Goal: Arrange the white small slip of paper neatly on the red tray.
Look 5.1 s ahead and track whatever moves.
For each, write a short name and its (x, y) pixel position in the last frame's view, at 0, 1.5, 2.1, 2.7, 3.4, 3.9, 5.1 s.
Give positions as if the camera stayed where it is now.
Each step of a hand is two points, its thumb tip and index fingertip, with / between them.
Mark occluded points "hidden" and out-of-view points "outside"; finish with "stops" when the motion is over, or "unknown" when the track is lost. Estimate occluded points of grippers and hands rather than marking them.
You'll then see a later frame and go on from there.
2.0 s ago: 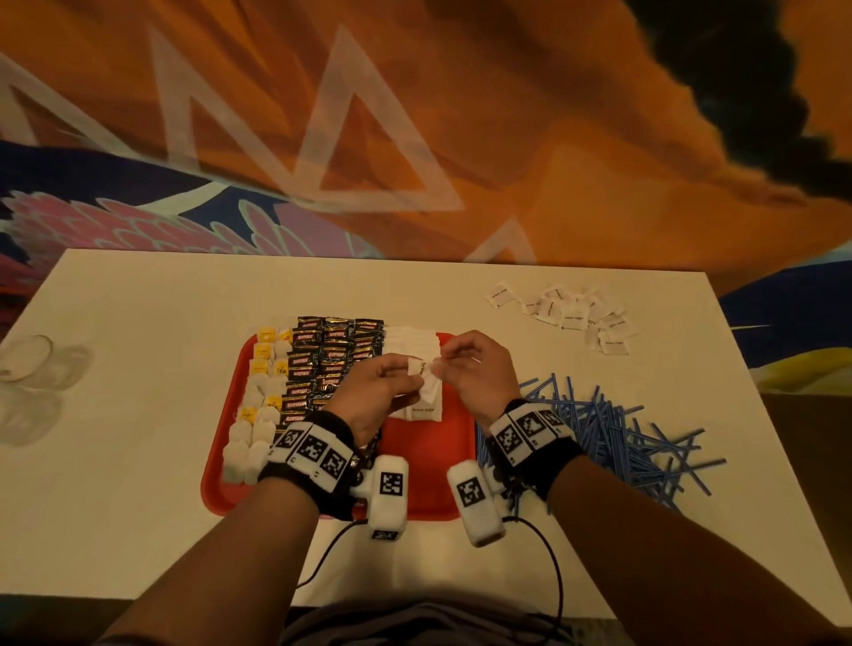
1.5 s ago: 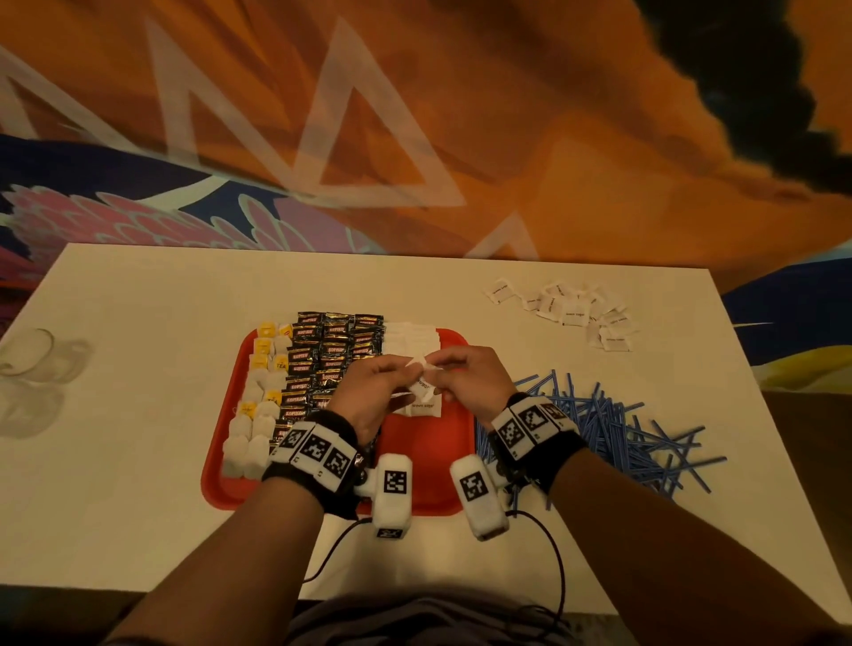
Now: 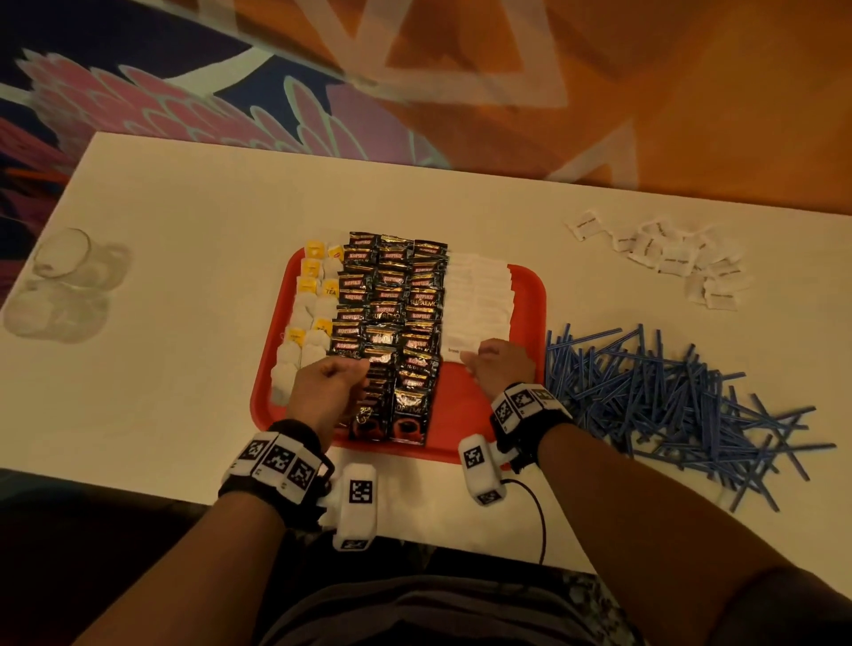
small bunch of white sugar packets: (618, 236) (648, 238) (636, 262) (640, 279) (467, 338) (390, 306) (384, 340)
white sugar packet: hidden hidden hidden (697, 311) (545, 311) (453, 317) (496, 357)
left hand: (363, 361)/(366, 371) (671, 249)/(636, 228) (640, 274)/(630, 261) (648, 293)/(668, 276) (492, 292)/(508, 306) (439, 316)/(429, 313) (414, 326)/(417, 338)
right hand: (459, 352)/(472, 351) (704, 377)/(699, 374) (719, 389)/(718, 384) (716, 318)/(724, 316) (548, 327)/(573, 316) (497, 301)/(502, 297) (506, 359)/(509, 355)

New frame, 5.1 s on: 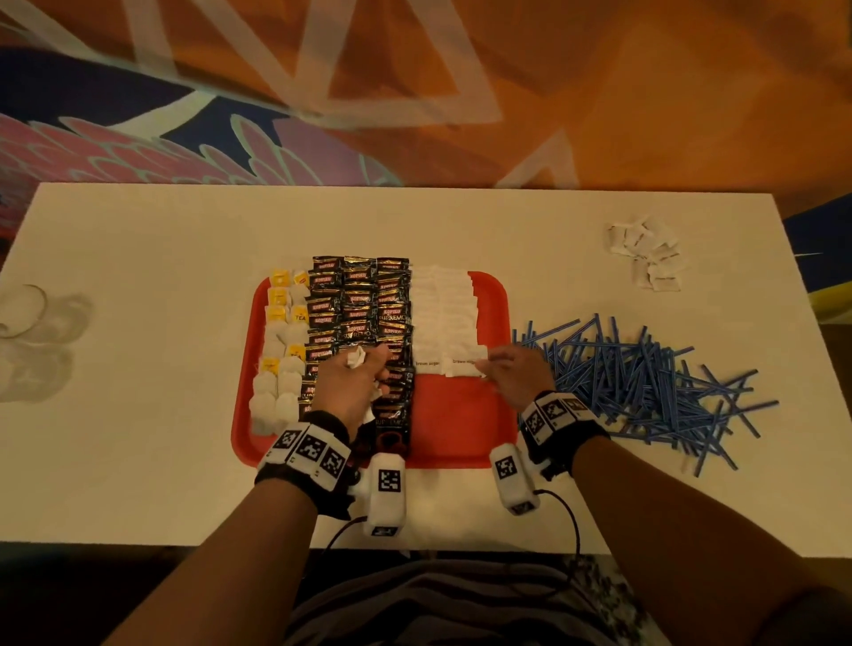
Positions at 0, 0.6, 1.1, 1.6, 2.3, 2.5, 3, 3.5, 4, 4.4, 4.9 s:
small bunch of white sugar packets: (357, 358) (346, 366) (376, 376) (422, 372) (420, 354) (409, 371) (384, 410) (378, 401) (372, 393) (368, 386) (425, 352)
white sugar packet: hidden hidden hidden (457, 312) (454, 324) (452, 326) (438, 362) (434, 370) stops
left hand: (383, 343)/(388, 353) (368, 352)/(376, 362) (387, 322)/(398, 367) (441, 288)/(465, 337) (436, 314)/(439, 329) (437, 319)/(438, 332) (391, 333)/(404, 357) (336, 366)/(351, 386) (334, 364)/(349, 383) (358, 350)/(375, 362) (431, 288)/(445, 311)
right hand: (475, 362)/(478, 358) (466, 358)/(472, 350) (434, 344)/(440, 336) (440, 316)/(444, 300) (461, 307)/(466, 312) (482, 291)/(471, 308) (450, 354)/(455, 349) (443, 370)/(452, 361) (435, 373)/(436, 364) (424, 349)/(429, 343) (437, 324)/(437, 327)

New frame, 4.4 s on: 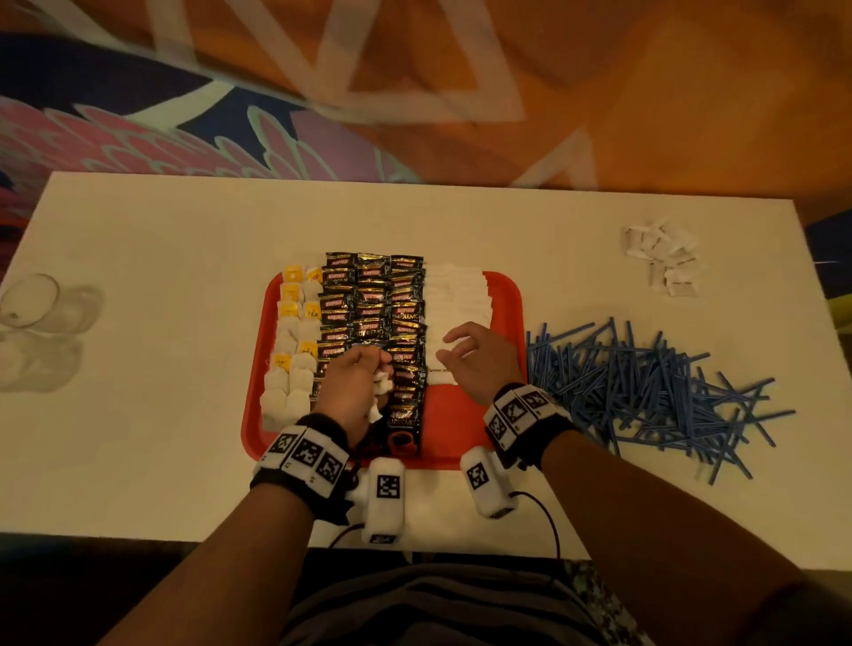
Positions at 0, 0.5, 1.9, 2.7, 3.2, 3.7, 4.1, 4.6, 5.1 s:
small bunch of white sugar packets: (382, 386) (443, 354) hidden hidden hidden (375, 394) (435, 371) hidden hidden
white sugar packet: hidden (459, 321) (487, 340) (471, 371) (468, 370) (476, 375) (484, 380) stops
white sugar packet: hidden hidden hidden hidden hidden hidden (450, 339) (482, 308) (478, 322)
left hand: (373, 349)/(390, 362) (452, 289)/(464, 312) (431, 316)/(439, 324) (356, 368)/(367, 379) (362, 365)/(372, 373) (368, 389)/(388, 352) (441, 340)/(448, 287) (469, 296)/(468, 300) (459, 310)/(464, 309)
right hand: (439, 350)/(444, 344) (456, 325)/(456, 328) (495, 337)/(499, 335) (479, 364)/(489, 366) (468, 370)/(472, 360) (451, 358)/(454, 351) (447, 327)/(451, 328) (482, 317)/(492, 303) (492, 303)/(484, 309)

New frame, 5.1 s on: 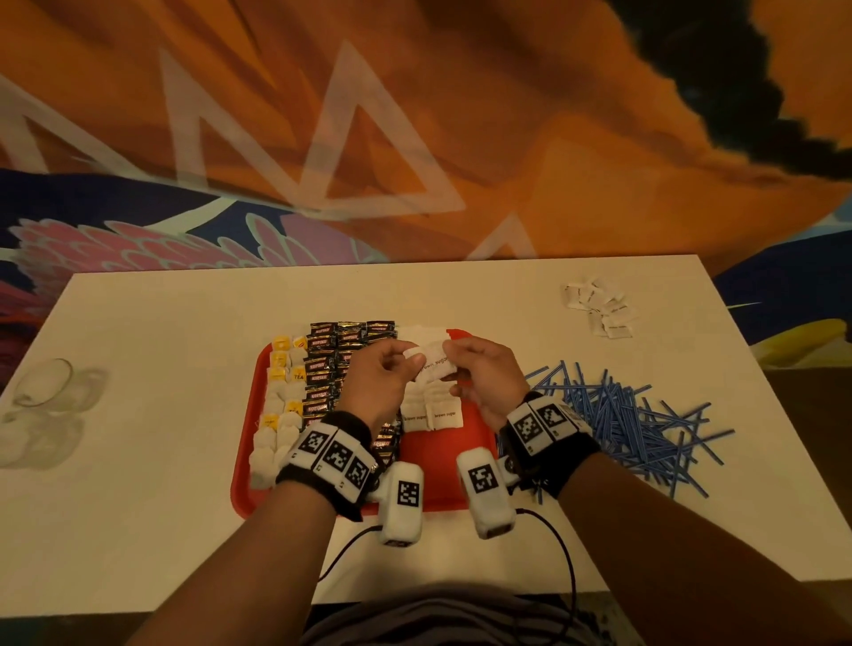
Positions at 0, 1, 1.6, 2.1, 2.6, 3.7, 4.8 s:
white sugar packet: (433, 362) (414, 410) (418, 435) stops
white sugar packet: hidden hidden hidden hidden (377, 413) (446, 366) (445, 429)
left hand: (417, 354)/(421, 353) (401, 394)/(404, 393) (333, 429)/(340, 432) (328, 421)/(335, 430) (371, 379)/(391, 376) (448, 373)/(443, 361) (351, 408)/(358, 417)
right hand: (443, 346)/(438, 353) (423, 410)/(430, 403) (425, 432)/(431, 429) (428, 431)/(423, 420) (408, 395)/(415, 398) (471, 356)/(467, 358) (449, 427)/(459, 418)

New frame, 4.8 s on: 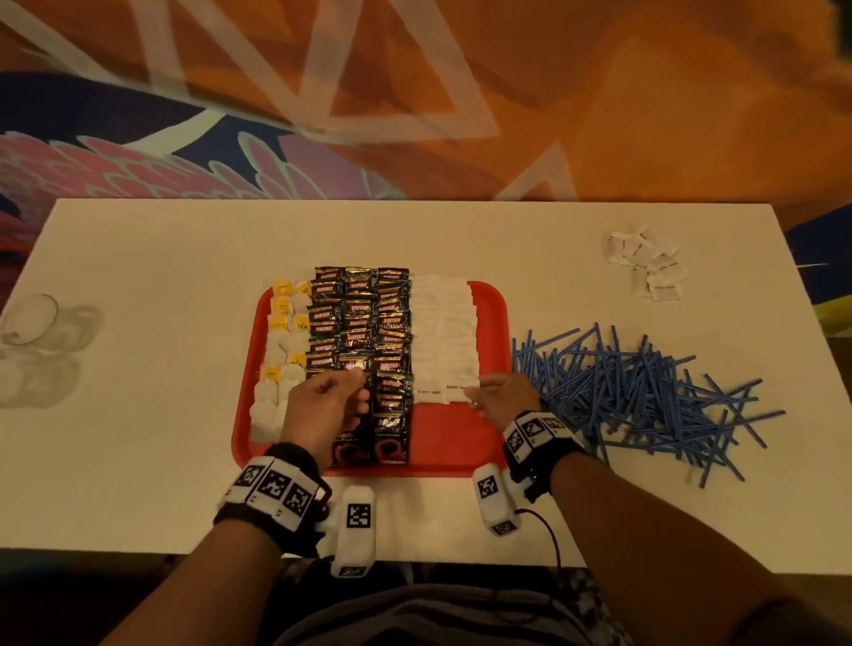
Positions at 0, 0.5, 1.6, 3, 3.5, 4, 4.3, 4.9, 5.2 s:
large bunch of white sugar packets: (646, 261) (646, 261) (646, 261) (602, 321) (448, 289) (384, 324) (393, 325) (402, 324) (409, 322)
white sugar packet: hidden hidden hidden hidden hidden hidden hidden (480, 297) (461, 311)
left hand: (357, 368)/(365, 378) (326, 385)/(335, 395) (642, 314)/(619, 308) (638, 289)/(653, 294) (452, 263)/(505, 264) (385, 294)/(426, 292) (391, 296)/(403, 295) (418, 312)/(420, 289) (458, 321)/(456, 324)
right hand: (464, 390)/(476, 380) (467, 389)/(476, 382) (611, 408)/(617, 412) (631, 324)/(639, 269) (450, 310)/(447, 282) (324, 345)/(344, 272) (357, 374)/(382, 298) (487, 296)/(481, 295) (470, 312)/(474, 310)

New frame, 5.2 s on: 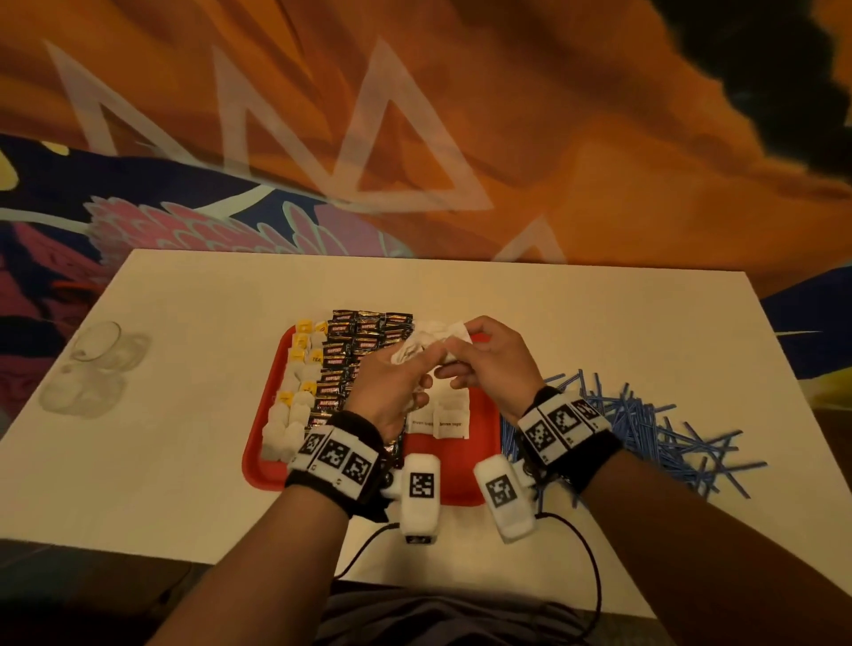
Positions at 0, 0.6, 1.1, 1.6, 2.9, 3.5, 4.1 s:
large bunch of white sugar packets: (405, 354) (400, 351) (348, 368) (313, 414) (394, 410) (399, 371) (382, 393)
white sugar packet: (442, 340) (440, 352) (431, 410) (423, 434) stops
white sugar packet: hidden hidden hidden hidden (402, 379) (438, 361) (445, 389)
left hand: (438, 347)/(437, 350) (435, 352)/(427, 348) (372, 350)/(369, 360) (331, 386)/(328, 393) (416, 404)/(418, 403) (423, 364)/(421, 356) (384, 360)/(393, 371)
right hand: (448, 340)/(452, 338) (456, 322)/(452, 335) (439, 403)/(448, 403) (429, 430)/(442, 427) (402, 376)/(407, 375) (457, 337)/(465, 344) (444, 387)/(452, 379)

